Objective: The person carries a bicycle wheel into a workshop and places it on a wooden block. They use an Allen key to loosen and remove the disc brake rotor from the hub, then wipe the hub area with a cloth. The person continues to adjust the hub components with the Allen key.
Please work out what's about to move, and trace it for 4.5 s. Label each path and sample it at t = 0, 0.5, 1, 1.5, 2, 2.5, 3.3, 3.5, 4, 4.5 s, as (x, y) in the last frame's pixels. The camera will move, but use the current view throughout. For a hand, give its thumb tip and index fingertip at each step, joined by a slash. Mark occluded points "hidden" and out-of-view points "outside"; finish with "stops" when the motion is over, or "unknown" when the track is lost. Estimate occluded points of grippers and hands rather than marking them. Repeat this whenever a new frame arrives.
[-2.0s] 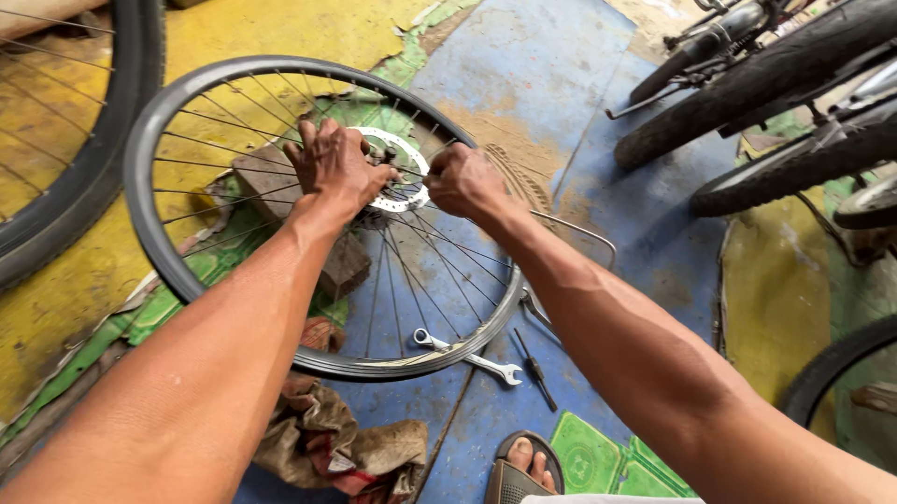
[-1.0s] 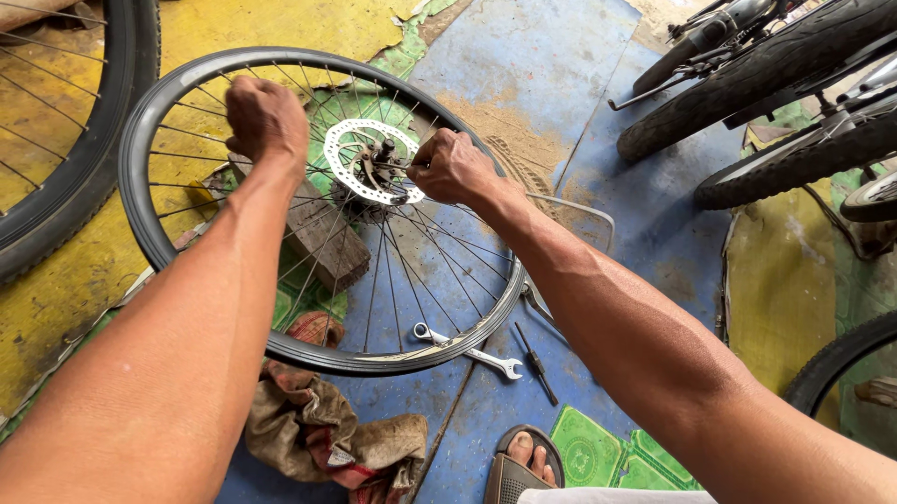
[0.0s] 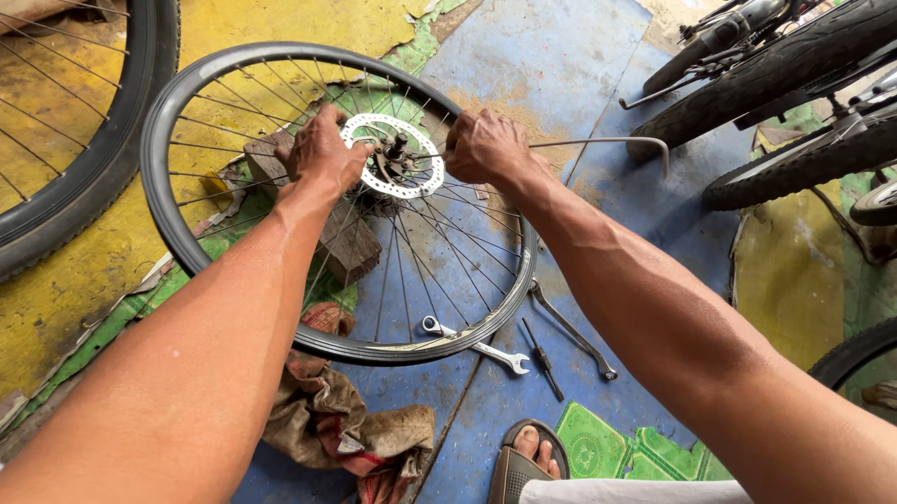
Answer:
long thin L-shaped metal key: (547, 144) (540, 161) (541, 175) (541, 141) (534, 190) (527, 187) (486, 69) (458, 53) (501, 81) (553, 149)
left hand: (371, 148)/(346, 120) (385, 171)/(388, 144) (375, 134)/(372, 143) (376, 151)/(377, 139) (370, 152)/(382, 133) (373, 155)/(383, 134) (361, 142)/(373, 137) (367, 140)/(370, 137) (371, 132)/(372, 131) (379, 142)/(383, 139)
right hand: (465, 153)/(459, 150) (449, 163)/(447, 160) (451, 165)/(451, 162) (460, 151)/(457, 158) (424, 165)/(424, 163) (436, 156)/(435, 156) (414, 126)/(409, 135) (404, 124)/(399, 133) (443, 130)/(417, 140) (464, 155)/(462, 162)

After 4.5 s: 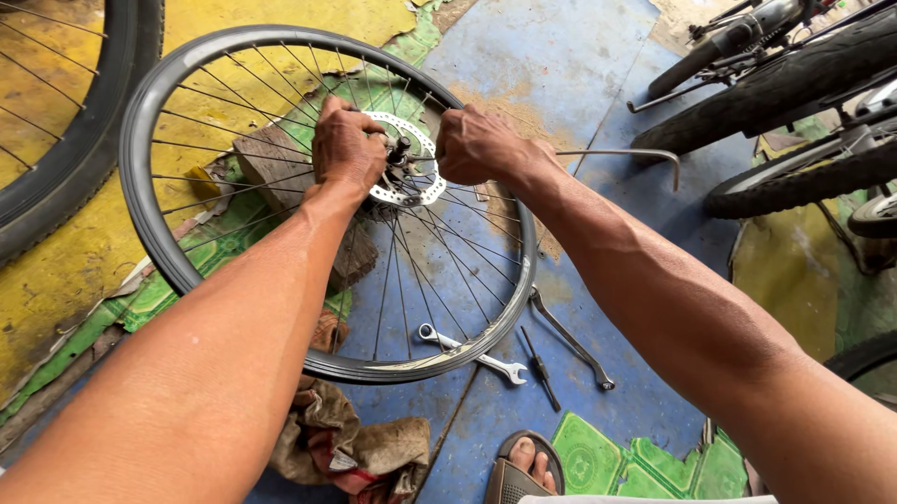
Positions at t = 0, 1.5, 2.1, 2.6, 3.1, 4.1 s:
black tireless bicycle wheel with disc rotor: (339, 200) (350, 197) (352, 196) (352, 196) (355, 200) (358, 201)
long thin L-shaped metal key: (558, 154) (550, 176) (543, 114) (534, 138) (523, 82) (507, 43)
left hand: (377, 139)/(381, 135) (392, 166)/(353, 113) (395, 166)/(354, 113) (394, 166)/(354, 116) (398, 167)/(353, 109) (394, 174)/(353, 121)
right hand: (466, 156)/(464, 164) (445, 160)/(436, 173) (461, 151)/(437, 149) (460, 142)/(430, 144) (437, 109)/(416, 113) (440, 119)/(413, 132)

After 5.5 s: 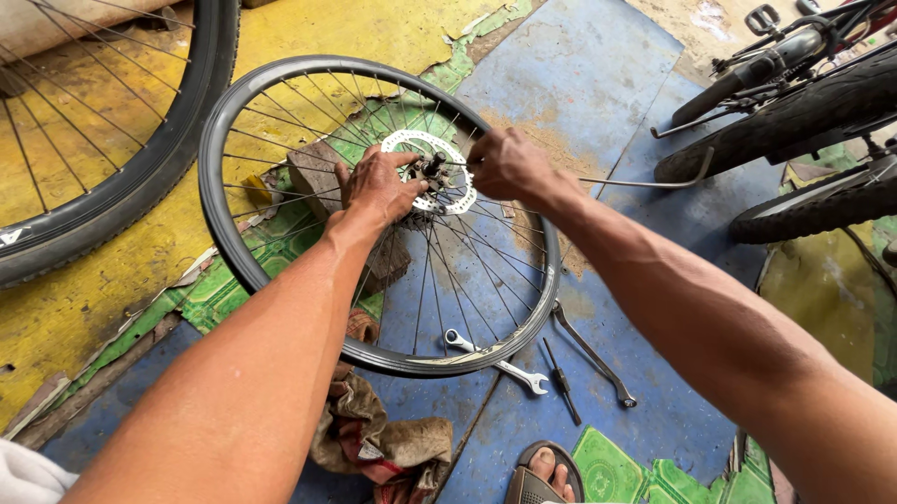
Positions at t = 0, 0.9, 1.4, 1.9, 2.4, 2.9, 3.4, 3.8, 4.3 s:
long thin L-shaped metal key: (583, 179) (579, 198) (583, 208) (587, 218) (583, 225) (582, 225) (583, 214) (574, 179) (579, 149)
left hand: (430, 186)/(418, 158) (431, 187)/(421, 157) (431, 189)/(420, 161) (431, 192)/(420, 162) (435, 191)/(395, 127) (432, 194)/(403, 152) stops
right hand: (492, 169)/(476, 176) (472, 180)/(465, 192) (457, 181)/(451, 198) (459, 180)/(472, 196) (461, 182)/(459, 197) (460, 178)/(465, 197) (462, 181)/(454, 150) (480, 183)/(474, 193) (489, 179)/(480, 182)

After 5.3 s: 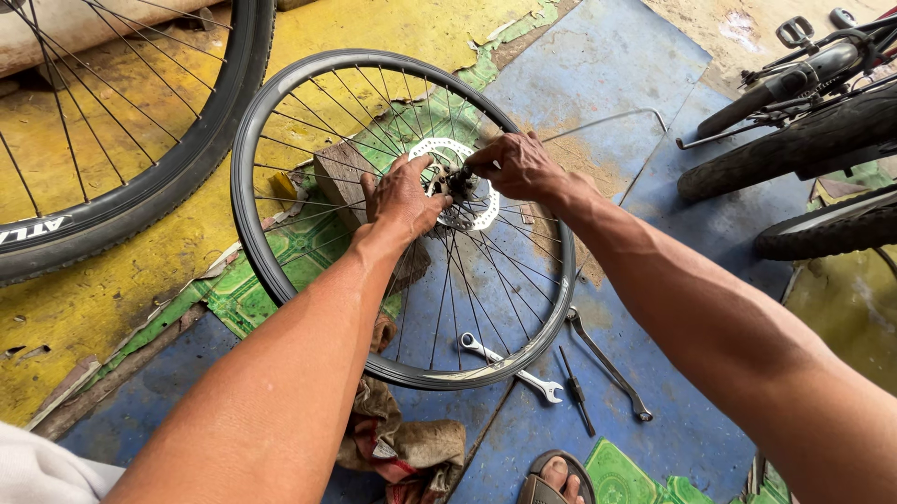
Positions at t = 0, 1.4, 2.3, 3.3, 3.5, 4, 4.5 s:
long thin L-shaped metal key: (568, 132) (644, 351) (650, 390) stops
dirty brown and red cloth: (390, 430) (390, 430) (390, 430) (410, 311) (419, 283) (419, 389) (421, 423)
left hand: (452, 200)/(429, 161) (454, 196)/(439, 166) (422, 192)/(413, 169) (438, 135)/(423, 175) (455, 201)/(454, 207) (296, 117)/(273, 112) (272, 154)/(266, 158)
right hand: (468, 167)/(457, 171) (591, 266)/(590, 281) (397, 405)/(371, 371) (463, 172)/(440, 191) (481, 177)/(467, 187) (432, 381)/(418, 387) (403, 387)/(410, 397)

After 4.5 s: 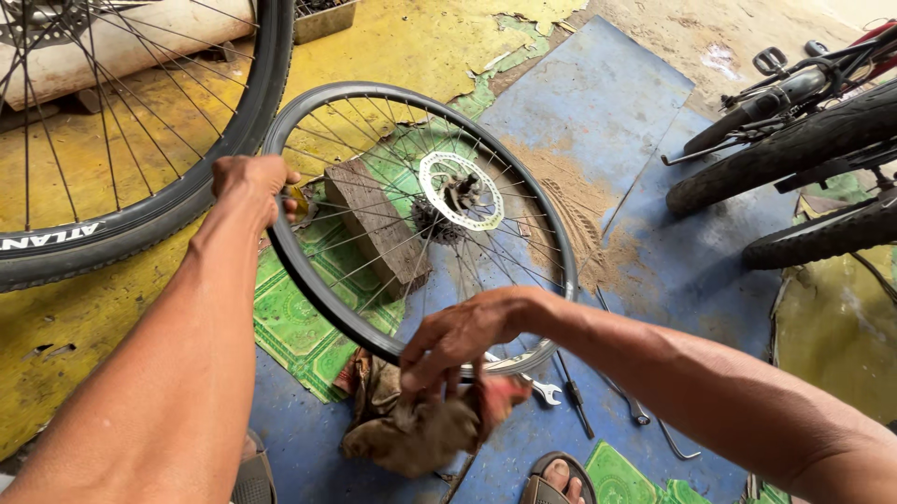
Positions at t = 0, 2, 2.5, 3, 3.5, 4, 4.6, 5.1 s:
black tireless bicycle wheel with disc rotor: (423, 224) (480, 68) (400, 148) (394, 189) (408, 222) stops
dirty brown and red cloth: (425, 417) (437, 437) (437, 437) (437, 437) (437, 437) (437, 437) (422, 451) (462, 409)
left hand: (287, 173)/(282, 177) outside (275, 26)/(251, 33) (264, 90)/(245, 98) (273, 165)/(256, 171) (356, 170)/(285, 115) (532, 285)/(518, 261) (523, 212)/(517, 238)
right hand: (408, 382)/(414, 396) outside (522, 39)/(497, 64) (460, 187)/(458, 181) (465, 194)/(466, 205) (562, 356)/(558, 359) (467, 448)/(468, 425) (498, 331)/(479, 342)

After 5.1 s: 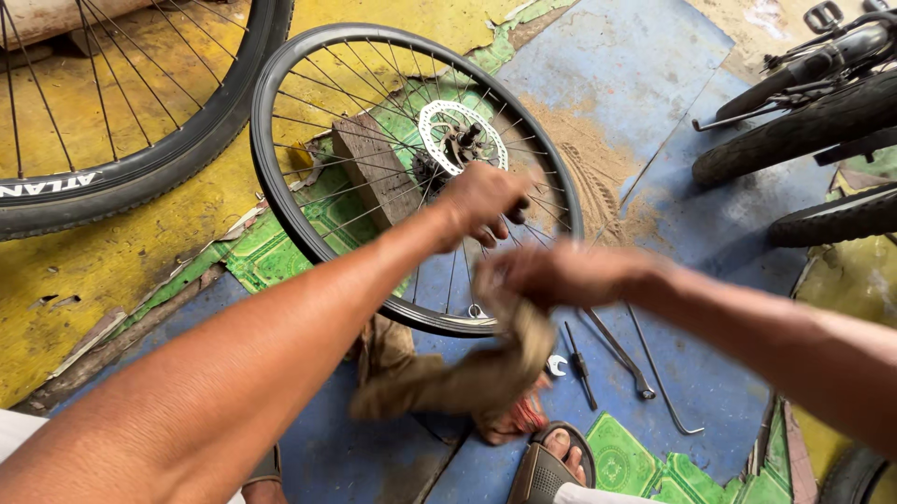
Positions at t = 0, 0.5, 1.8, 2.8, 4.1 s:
black tireless bicycle wheel with disc rotor: (421, 176) (421, 176) (386, 168) (363, 171) (331, 175)
dirty brown and red cloth: (469, 375) (471, 267) (447, 291) (427, 302) (405, 300)
left hand: (541, 170)/(532, 200) (496, 155)/(491, 154) (435, 185)/(421, 138) (416, 194)/(407, 144) (396, 195)/(381, 148)
right hand: (508, 295)/(488, 306) (530, 147)/(512, 162) (473, 161)/(445, 156) (451, 163)/(427, 163) (454, 153)/(435, 148)

